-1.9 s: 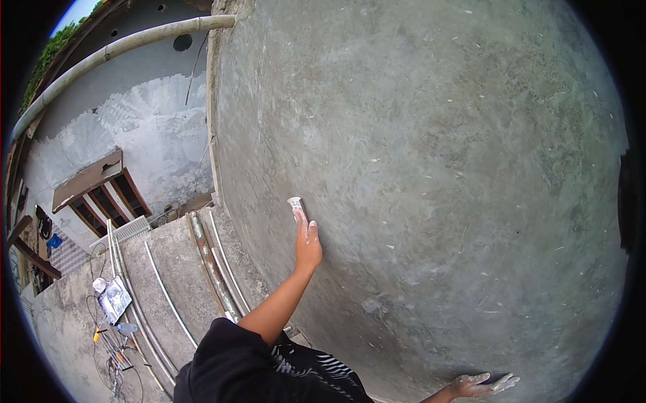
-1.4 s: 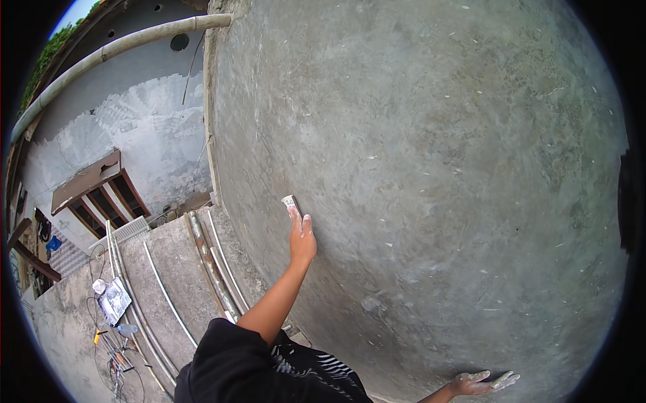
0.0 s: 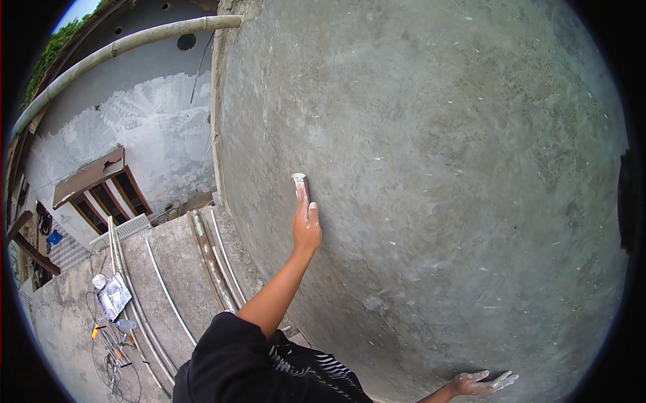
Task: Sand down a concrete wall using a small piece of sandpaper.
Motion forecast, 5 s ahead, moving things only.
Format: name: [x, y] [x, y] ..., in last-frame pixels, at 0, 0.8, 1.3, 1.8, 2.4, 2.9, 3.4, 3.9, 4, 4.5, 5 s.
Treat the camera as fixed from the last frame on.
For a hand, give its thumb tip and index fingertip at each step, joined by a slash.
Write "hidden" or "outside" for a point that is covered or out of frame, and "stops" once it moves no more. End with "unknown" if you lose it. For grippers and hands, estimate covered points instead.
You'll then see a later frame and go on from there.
small piece of sandpaper: [300, 183] [290, 178] [300, 179] [284, 180] [289, 189] [298, 195] [304, 194] [372, 224] [353, 212] [311, 148] [309, 137]
left hand: [309, 203]/[297, 188] [300, 196]/[290, 186] [304, 197]/[295, 181] [297, 196]/[287, 186] [301, 201]/[289, 190] [308, 207]/[296, 192] [316, 216]/[303, 196] [371, 259]/[371, 221] [360, 250]/[356, 213] [331, 164]/[310, 143] [317, 151]/[312, 133]

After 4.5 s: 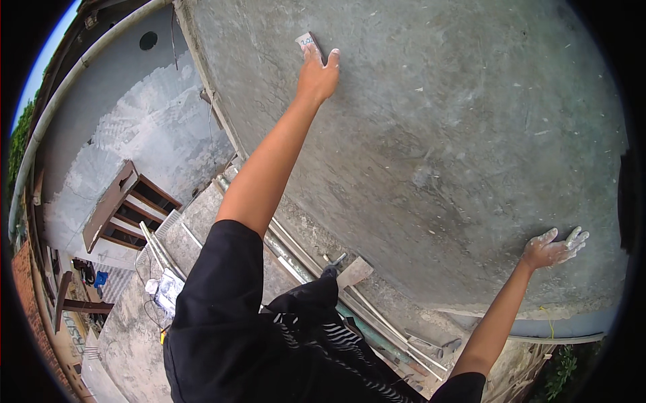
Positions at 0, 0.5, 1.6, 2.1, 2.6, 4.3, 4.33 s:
small piece of sandpaper: [308, 46] [303, 39] [272, 93] [276, 115] [283, 121] [256, 110] [254, 108]
left hand: [333, 51]/[305, 44] [315, 47]/[304, 36] [286, 100]/[272, 88] [288, 115]/[280, 113] [289, 120]/[282, 118] [263, 108]/[259, 108] [262, 107]/[258, 107]
right hand: [558, 227]/[581, 226] [557, 226]/[578, 222] [442, 163]/[477, 153] unknown

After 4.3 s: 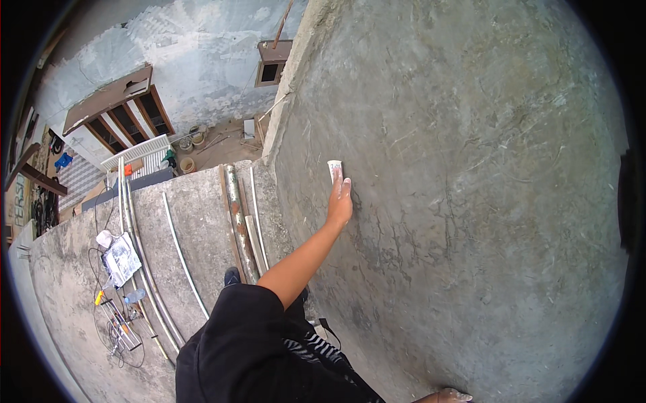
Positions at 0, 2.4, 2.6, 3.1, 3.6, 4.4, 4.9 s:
small piece of sandpaper: [335, 171] [347, 214] [338, 185] [341, 206] [369, 184] [348, 189] [361, 189]
left hand: [348, 182]/[338, 169] [356, 226]/[346, 209] [350, 199]/[339, 185] [351, 217]/[342, 203] [374, 215]/[369, 188] [361, 203]/[352, 185] [370, 214]/[360, 188]

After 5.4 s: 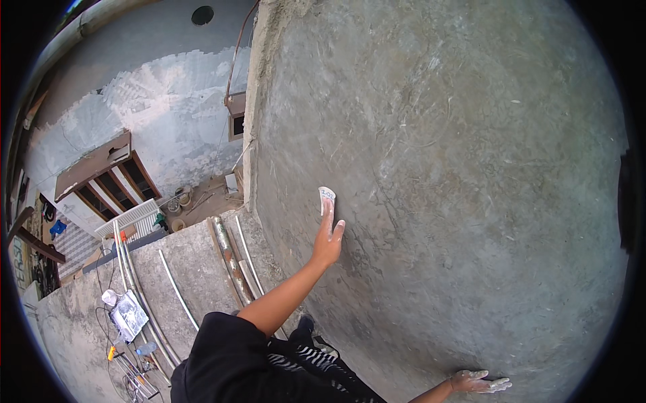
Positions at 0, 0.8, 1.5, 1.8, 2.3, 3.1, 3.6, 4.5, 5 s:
small piece of sandpaper: [327, 200] [315, 182] [344, 216] [337, 180] [381, 156] [481, 267] [495, 277] [540, 319] [543, 339]
left hand: [337, 217]/[325, 197] [329, 202]/[316, 182] [354, 237]/[341, 211] [354, 206]/[341, 178] [383, 201]/[387, 159] [440, 289]/[464, 281] [414, 278]/[443, 279] [485, 223]/[524, 211] [515, 177]/[553, 155]

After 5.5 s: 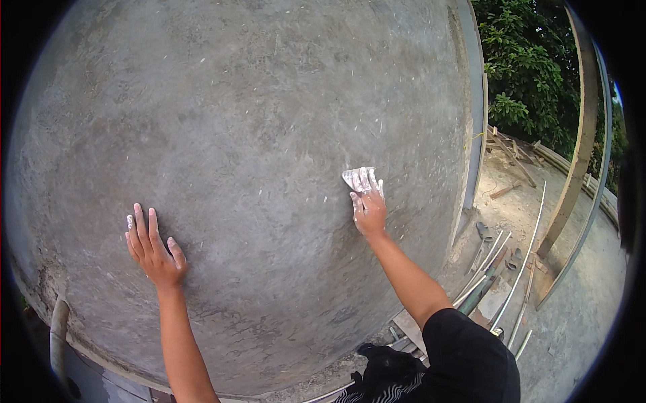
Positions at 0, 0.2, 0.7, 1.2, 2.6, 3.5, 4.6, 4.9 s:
small piece of sandpaper: [359, 179] [341, 214] [359, 228] [385, 203] [408, 212] [420, 221] [301, 323] [269, 338]
left hand: [166, 238]/[149, 208] [165, 238]/[149, 208] [164, 238]/[148, 208] [165, 240]/[148, 209] [213, 271]/[184, 252] [210, 269]/[179, 250] [265, 394]/[258, 385] outside/[256, 395]
right hand: [343, 205]/[342, 188] [341, 224]/[342, 211] [357, 234]/[360, 230] [376, 212]/[378, 210] [405, 215]/[404, 220] [415, 226]/[410, 232] [308, 313]/[303, 316] [275, 331]/[272, 334]

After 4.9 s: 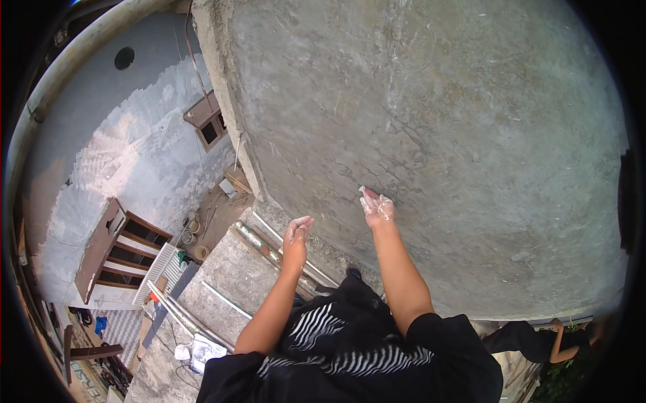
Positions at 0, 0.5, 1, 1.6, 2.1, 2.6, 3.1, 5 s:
small piece of sandpaper: [368, 193] [363, 193] [344, 177] [322, 158] [322, 158] [321, 166] [331, 173] [308, 154]
left hand: [303, 225]/[308, 217] [368, 195]/[365, 202] [343, 175]/[339, 174] [347, 170]/[326, 158] [349, 171]/[327, 160] [344, 175]/[325, 167] [353, 179]/[334, 173] [329, 164]/[312, 158]
right hand: [382, 197]/[373, 193] [381, 195]/[368, 196] [443, 195]/[427, 186] [529, 179]/[544, 163] [525, 175]/[539, 158] [525, 175]/[541, 159] unknown

